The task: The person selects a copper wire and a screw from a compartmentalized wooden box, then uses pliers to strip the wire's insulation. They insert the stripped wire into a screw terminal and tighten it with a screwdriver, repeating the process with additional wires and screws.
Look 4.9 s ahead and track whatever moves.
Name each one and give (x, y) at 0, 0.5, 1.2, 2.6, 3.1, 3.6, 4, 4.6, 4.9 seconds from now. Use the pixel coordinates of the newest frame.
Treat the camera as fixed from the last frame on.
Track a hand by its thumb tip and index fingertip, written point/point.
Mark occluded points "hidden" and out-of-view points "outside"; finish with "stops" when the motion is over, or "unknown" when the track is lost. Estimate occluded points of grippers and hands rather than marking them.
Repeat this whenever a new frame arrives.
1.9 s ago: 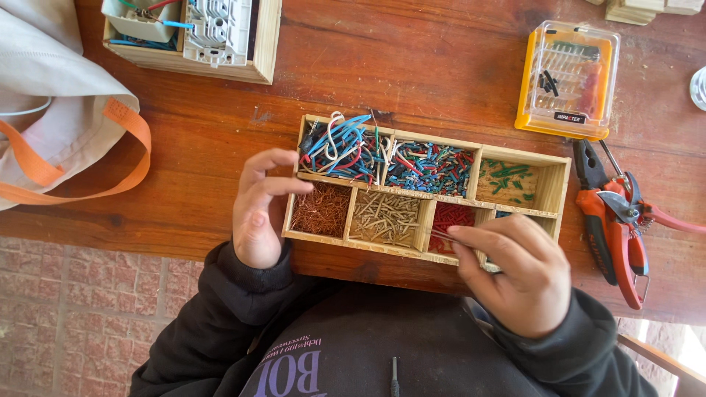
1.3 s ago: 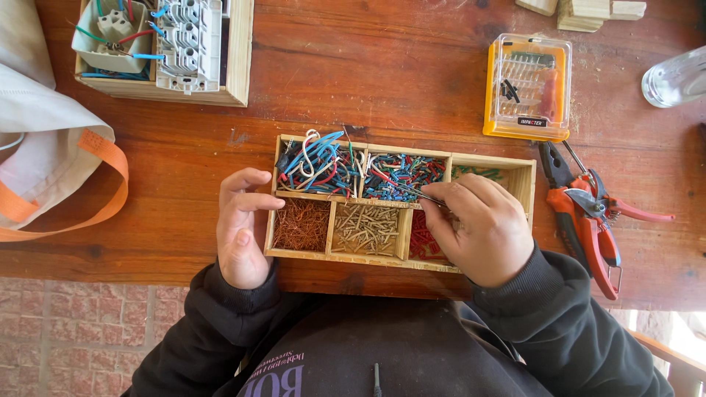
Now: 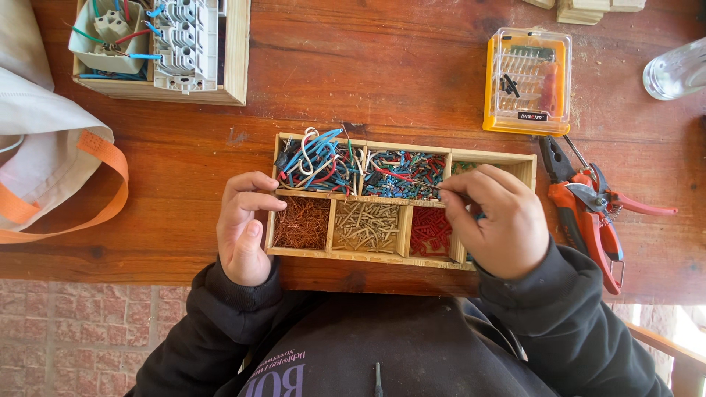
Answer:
metal tweezers: (439, 189) (465, 217) (485, 274) (477, 189) (499, 177) (486, 179) (484, 194) (511, 194) (522, 206)
red wire piece: (394, 174) (427, 219) (483, 301) hidden hidden hidden hidden hidden hidden
small blue wire snippet: hidden hidden hidden hidden hidden hidden hidden (443, 197) (468, 217)
left hand: (256, 224)/(282, 208) (254, 210)/(277, 206) (247, 209)/(267, 206) (257, 217)/(277, 206) (260, 217)/(280, 205) (261, 215)/(281, 204) stops
right hand: (445, 188)/(443, 190) (479, 216)/(475, 214) (493, 270)/(480, 280) (466, 188)/(465, 180) (488, 177)/(484, 175) (484, 180)/(483, 175) (464, 188)/(467, 181) (508, 192)/(505, 189) (534, 209)/(532, 204)

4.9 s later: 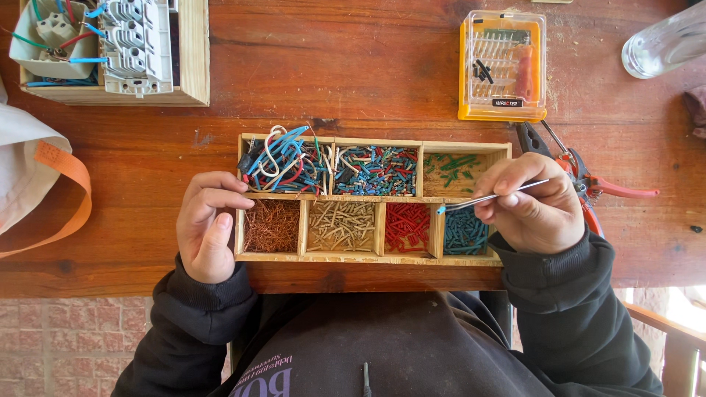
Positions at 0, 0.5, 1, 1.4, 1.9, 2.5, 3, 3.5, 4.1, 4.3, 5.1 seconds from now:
metal tweezers: (494, 196) (514, 231) (487, 241) (498, 220) (459, 203) (439, 197) (428, 185) (460, 194) (518, 229) (507, 227) (494, 215)
small blue wire snippet: (441, 210) (460, 231) hidden hidden hidden hidden hidden hidden hidden hidden hidden
right hand: (507, 198)/(504, 194) (516, 232)/(512, 228) (496, 244)/(479, 249) (495, 229)/(490, 231) (445, 197)/(441, 195) (427, 188)/(426, 188) (433, 186)/(429, 185) (462, 190)/(461, 186) (524, 224)/(523, 221) (515, 222)/(515, 219) (472, 210)/(478, 207)

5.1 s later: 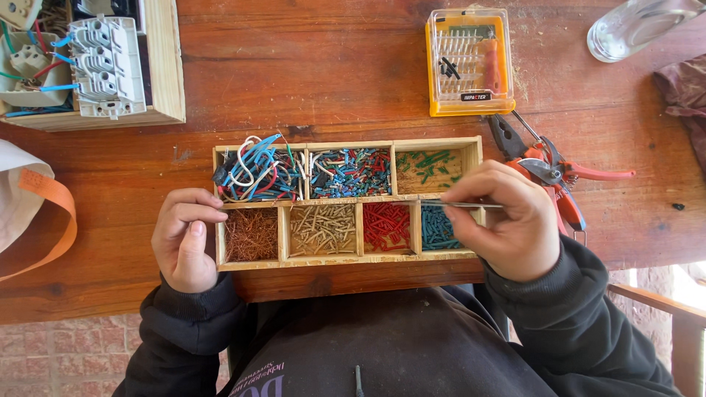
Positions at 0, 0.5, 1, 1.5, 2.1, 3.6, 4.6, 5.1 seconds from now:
metal tweezers: (463, 205) (400, 185) (397, 182) (462, 200) (477, 210) (502, 205) hidden hidden
right hand: (442, 202)/(447, 198) (391, 184)/(386, 183) (389, 181)/(384, 183) (474, 201)/(475, 195) (472, 211)/(479, 212) (510, 199)/(517, 197) (390, 193)/(391, 194) (393, 198)/(395, 203)

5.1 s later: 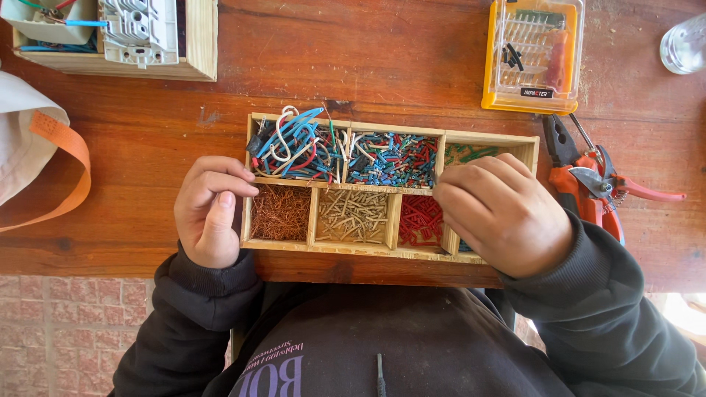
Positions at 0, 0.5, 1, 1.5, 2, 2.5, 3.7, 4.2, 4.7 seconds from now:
metal tweezers: hidden (511, 203) (528, 217) (450, 177) (442, 173) (544, 216) (452, 181) (460, 179) (539, 229)
right hand: (445, 196)/(444, 201) (509, 205)/(526, 206) (531, 221)/(535, 217) (463, 190)/(457, 185) (454, 182)/(454, 186) (544, 214)/(571, 216) (457, 175)/(453, 170) (475, 175)/(471, 172) (553, 229)/(572, 229)

